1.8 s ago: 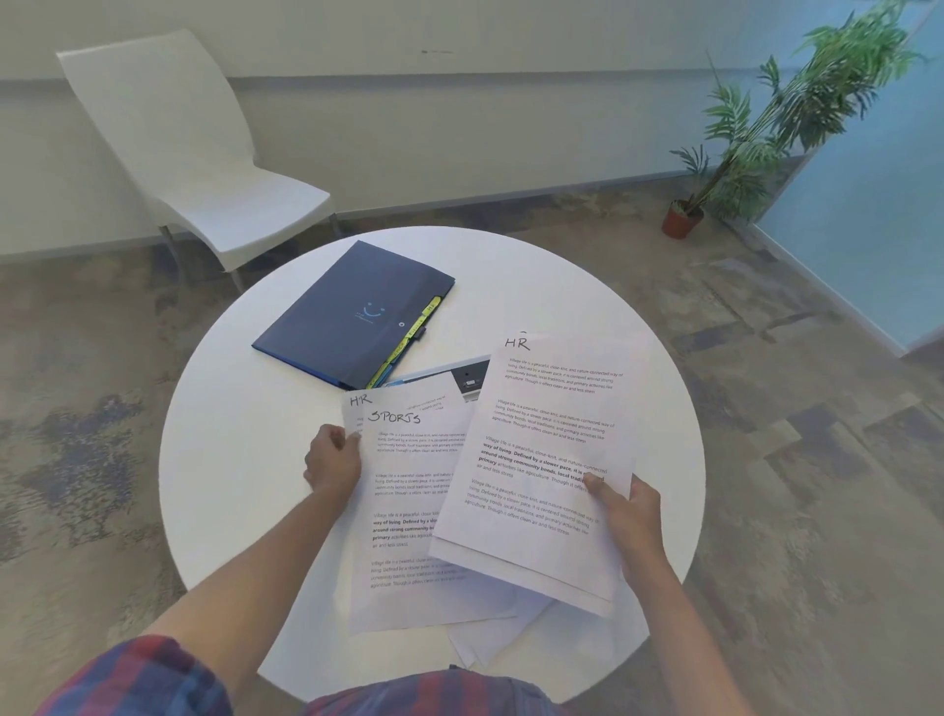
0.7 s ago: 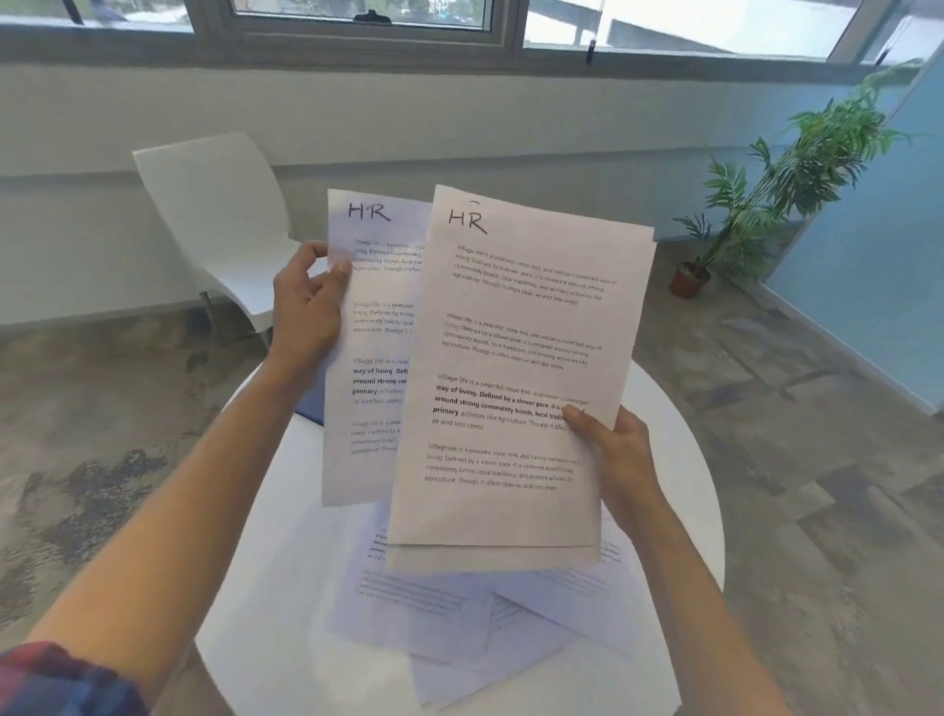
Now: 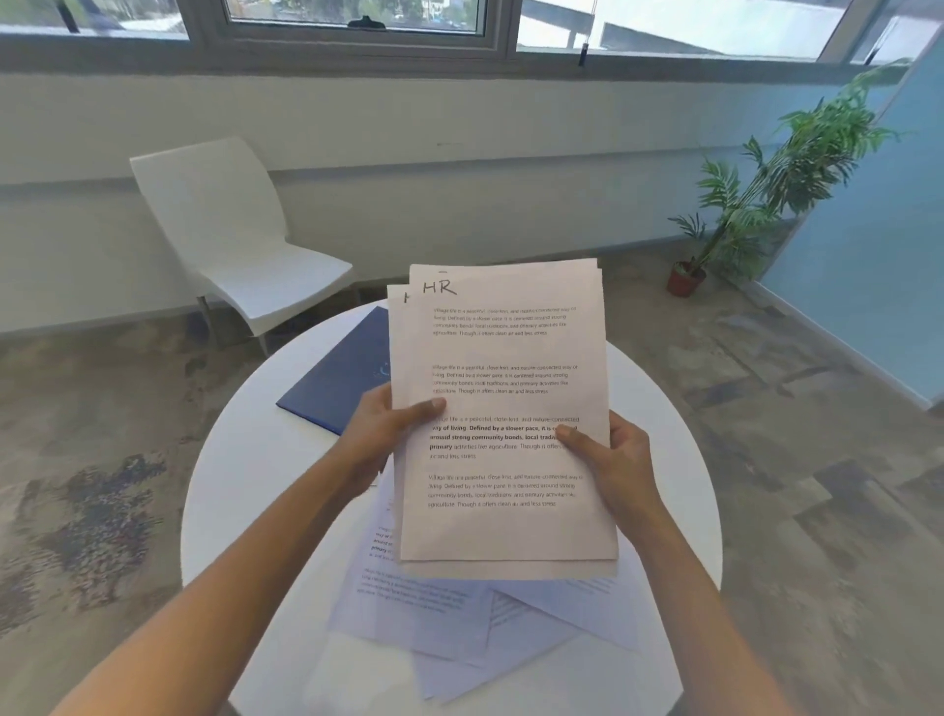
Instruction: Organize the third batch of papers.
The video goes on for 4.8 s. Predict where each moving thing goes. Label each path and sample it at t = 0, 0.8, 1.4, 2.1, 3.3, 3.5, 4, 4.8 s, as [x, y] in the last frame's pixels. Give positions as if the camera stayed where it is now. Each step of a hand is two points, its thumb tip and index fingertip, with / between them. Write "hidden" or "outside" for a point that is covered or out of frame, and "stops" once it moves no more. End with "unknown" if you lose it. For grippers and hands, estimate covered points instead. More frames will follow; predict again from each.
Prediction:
stack of papers marked HR: [506, 413] [493, 452] [489, 482] [491, 505] [488, 512] [488, 504] [438, 428] [477, 448]
left hand: [442, 402]/[445, 387] [430, 443]/[442, 427] [437, 451]/[442, 440] [456, 462]/[455, 441] [457, 463]/[453, 439] [448, 458]/[449, 440] [374, 416]/[370, 394] [396, 456]/[399, 432]
right hand: [559, 432]/[560, 414] [544, 444]/[538, 430] [536, 452]/[539, 444] [525, 478]/[537, 462] [522, 483]/[533, 473] [521, 490]/[529, 481] [542, 494]/[545, 479] [550, 485]/[560, 474]

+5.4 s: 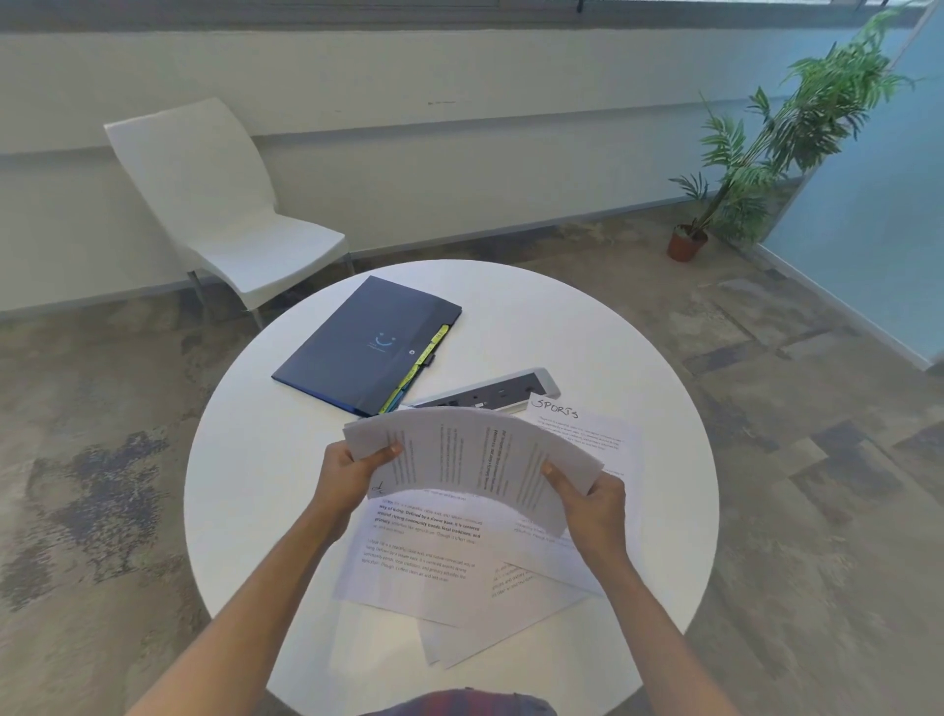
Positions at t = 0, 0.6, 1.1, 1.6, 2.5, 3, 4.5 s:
stack of papers marked HR: [472, 458] [473, 456] [476, 439] [490, 409] [479, 449] [478, 451] [490, 425]
left hand: [398, 447]/[397, 432] [393, 428]/[400, 429] [427, 376]/[446, 381] [439, 415]/[445, 398] [438, 442]/[440, 432] [432, 426]/[440, 426] [413, 381]/[402, 382]
right hand: [545, 468]/[549, 466] [567, 445]/[576, 434] [516, 420]/[519, 440] [552, 417]/[543, 417] [522, 447]/[524, 441] [531, 451]/[527, 448] [533, 440]/[530, 431]

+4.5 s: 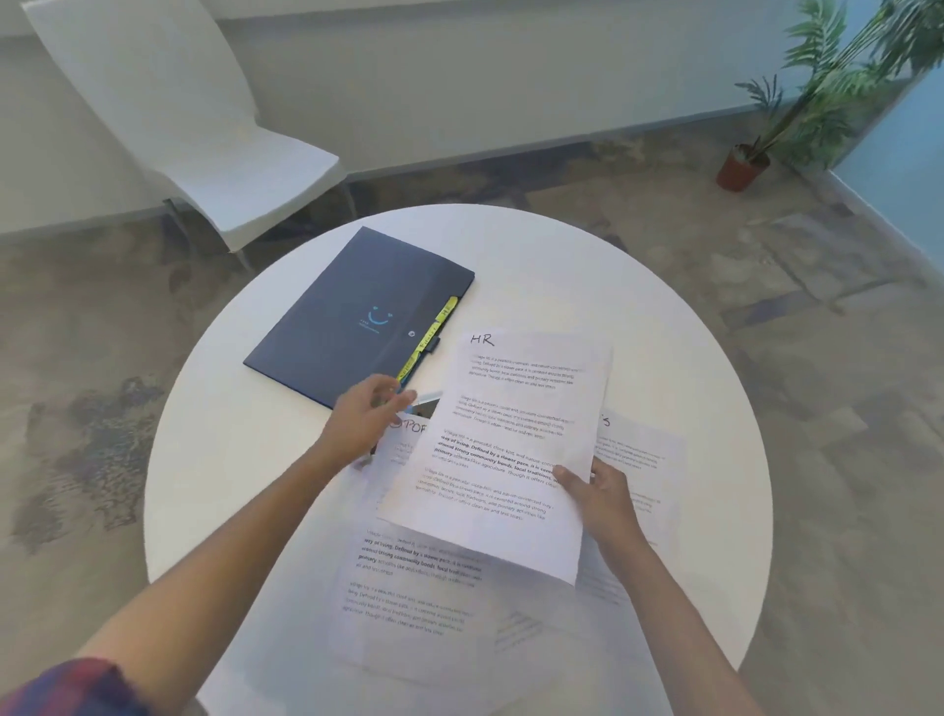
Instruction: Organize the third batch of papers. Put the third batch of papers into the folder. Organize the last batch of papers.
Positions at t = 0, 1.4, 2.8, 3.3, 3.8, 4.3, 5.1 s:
stack of papers marked HR: [504, 446] [495, 414] [445, 337] [419, 310] [416, 309] hidden hidden
dark blue expanding folder: [363, 317] [364, 315] [351, 299] [358, 307] [358, 308] [360, 307] [359, 340]
sheet of paper marked SPORTS: [413, 558] [413, 558] [413, 558] [413, 558] [413, 558] [413, 558] [438, 520]
left hand: [410, 390]/[397, 385] [380, 320]/[381, 305] [383, 326]/[390, 314] [384, 329]/[391, 305] [386, 333]/[392, 310] [407, 341]/[406, 310] [412, 537]/[358, 515]
right hand: [556, 470]/[553, 456] [539, 430]/[536, 417] [488, 344]/[486, 334] [420, 324]/[421, 328] [410, 325]/[414, 320] [406, 333]/[401, 333] [535, 549]/[536, 523]

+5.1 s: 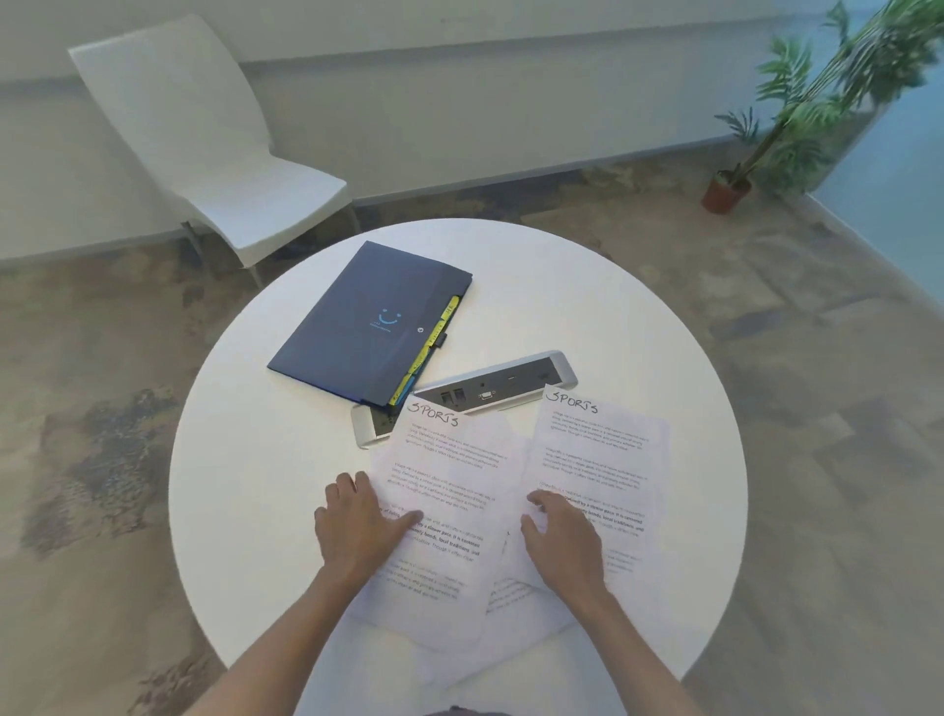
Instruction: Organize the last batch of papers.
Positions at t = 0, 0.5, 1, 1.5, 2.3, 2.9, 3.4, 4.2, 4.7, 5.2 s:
sheet of paper marked SPORTS: [438, 514] [439, 543] [441, 527] [469, 525] [431, 513] [403, 519] hidden hidden hidden hidden
sheet of paper marked SPORTS: [593, 487] [593, 487] [588, 479] [594, 480] [552, 414] [508, 425] [507, 444] [501, 478] [494, 463] [564, 450]
left hand: [415, 508]/[365, 490] [394, 532]/[376, 512] [371, 504]/[377, 492] [394, 486]/[402, 478] [384, 480]/[388, 470] [415, 454]/[427, 453] [451, 503]/[446, 464] [465, 484]/[471, 464] [449, 489]/[452, 466] [411, 512]/[398, 527]
right hand: [527, 517]/[529, 495] [528, 546]/[534, 516] [624, 536]/[685, 536] [630, 545]/[653, 543] [627, 490]/[622, 479] [569, 514]/[582, 479] [577, 480]/[564, 464] [554, 504]/[561, 487] [551, 511]/[551, 501] [624, 502]/[623, 502]

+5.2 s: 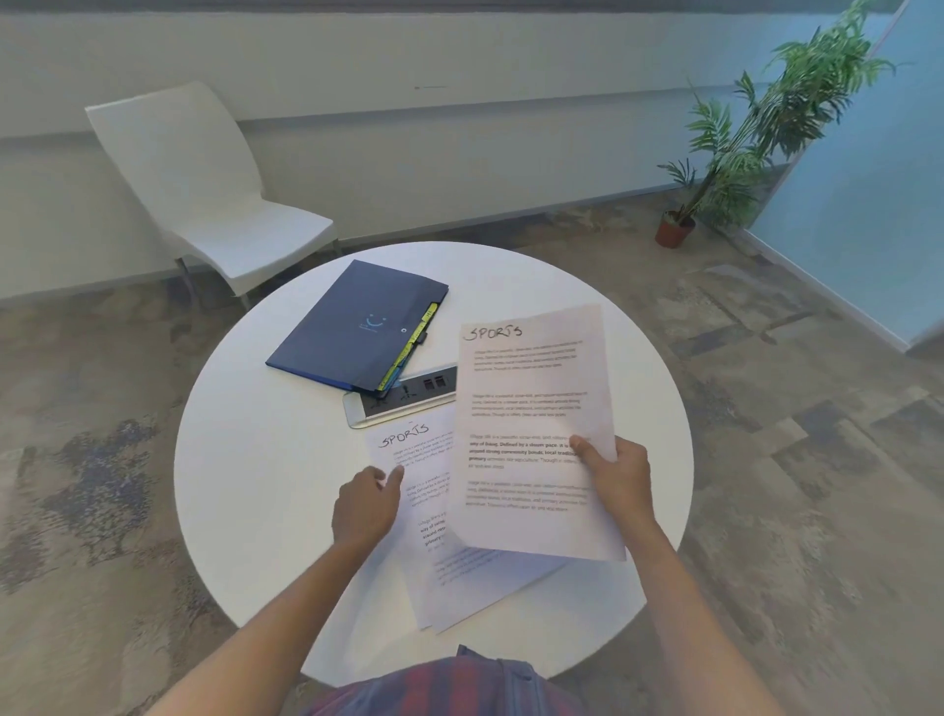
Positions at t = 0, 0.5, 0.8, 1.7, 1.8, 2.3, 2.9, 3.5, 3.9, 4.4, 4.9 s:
sheet of paper marked SPORTS: [534, 428] [577, 458] [581, 467] [563, 465] [559, 460] [518, 435] [491, 416] [490, 409] [473, 448] [493, 464] [493, 463]
sheet of paper marked SPORTS: [440, 517] [449, 507] [447, 502] [426, 496] [416, 497] [405, 433] hidden hidden hidden hidden hidden
left hand: [399, 467]/[387, 487] [441, 529]/[378, 500] [416, 524]/[383, 512] [349, 495]/[351, 511] [346, 487]/[346, 502] [376, 413]/[394, 420] [432, 413]/[436, 399] [432, 428]/[436, 408] [428, 438]/[429, 418] [453, 420]/[456, 407] [451, 452]/[455, 435]
right hand: [576, 437]/[576, 439] [622, 468]/[626, 460] [624, 478]/[627, 475] [605, 469]/[608, 461] [599, 467]/[601, 458] [565, 444]/[559, 435] [543, 428]/[571, 404] [538, 419]/[530, 414] [512, 456]/[514, 457] [535, 429]/[542, 422] [528, 462]/[535, 452]

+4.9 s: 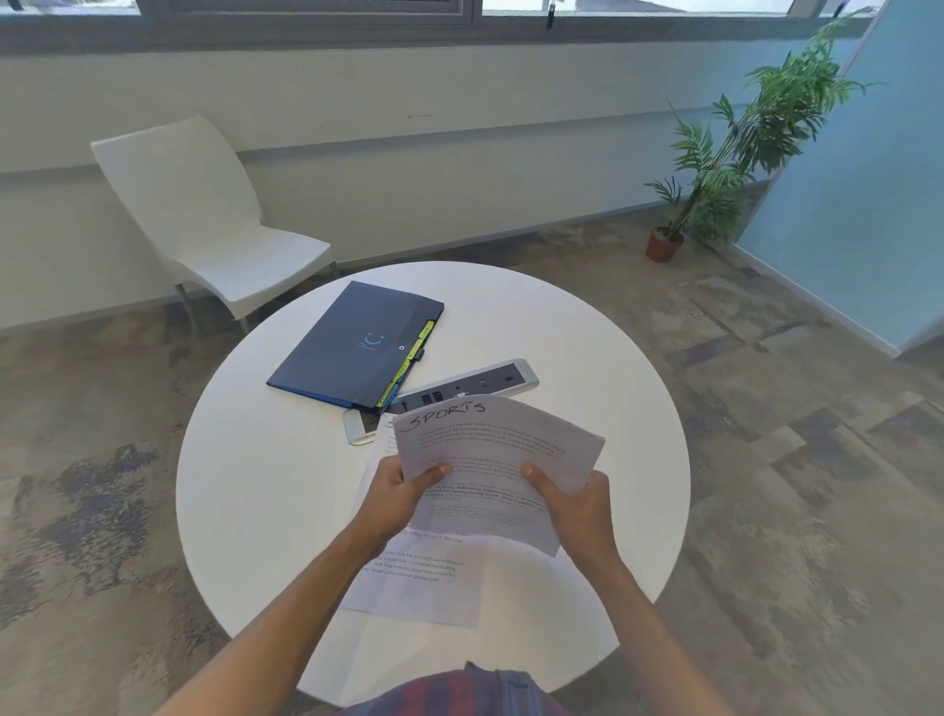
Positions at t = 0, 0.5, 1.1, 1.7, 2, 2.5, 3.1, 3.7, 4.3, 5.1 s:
sheet of paper marked SPORTS: [491, 472] [486, 458] [536, 462] [513, 466] [508, 452] [499, 426] [477, 420] [479, 447] [479, 460] [435, 406]
sheet of paper marked SPORTS: [420, 558] [420, 558] [409, 516] [397, 487] [400, 466] hidden hidden hidden hidden hidden
left hand: [449, 463]/[453, 445] [431, 439]/[438, 446] [398, 529]/[343, 505] [405, 500]/[413, 485] [438, 476]/[449, 454] [445, 439]/[456, 428] [439, 417]/[447, 405] [442, 412]/[444, 392] [448, 427]/[446, 400] [371, 399]/[368, 383]
right hand: [525, 470]/[532, 460] [534, 474]/[527, 479] [582, 480]/[581, 473] [559, 479]/[556, 470] [558, 463]/[555, 459] [550, 445]/[553, 433] [523, 433]/[519, 424] [521, 419]/[523, 416] [518, 430]/[523, 422] [539, 456]/[541, 442]

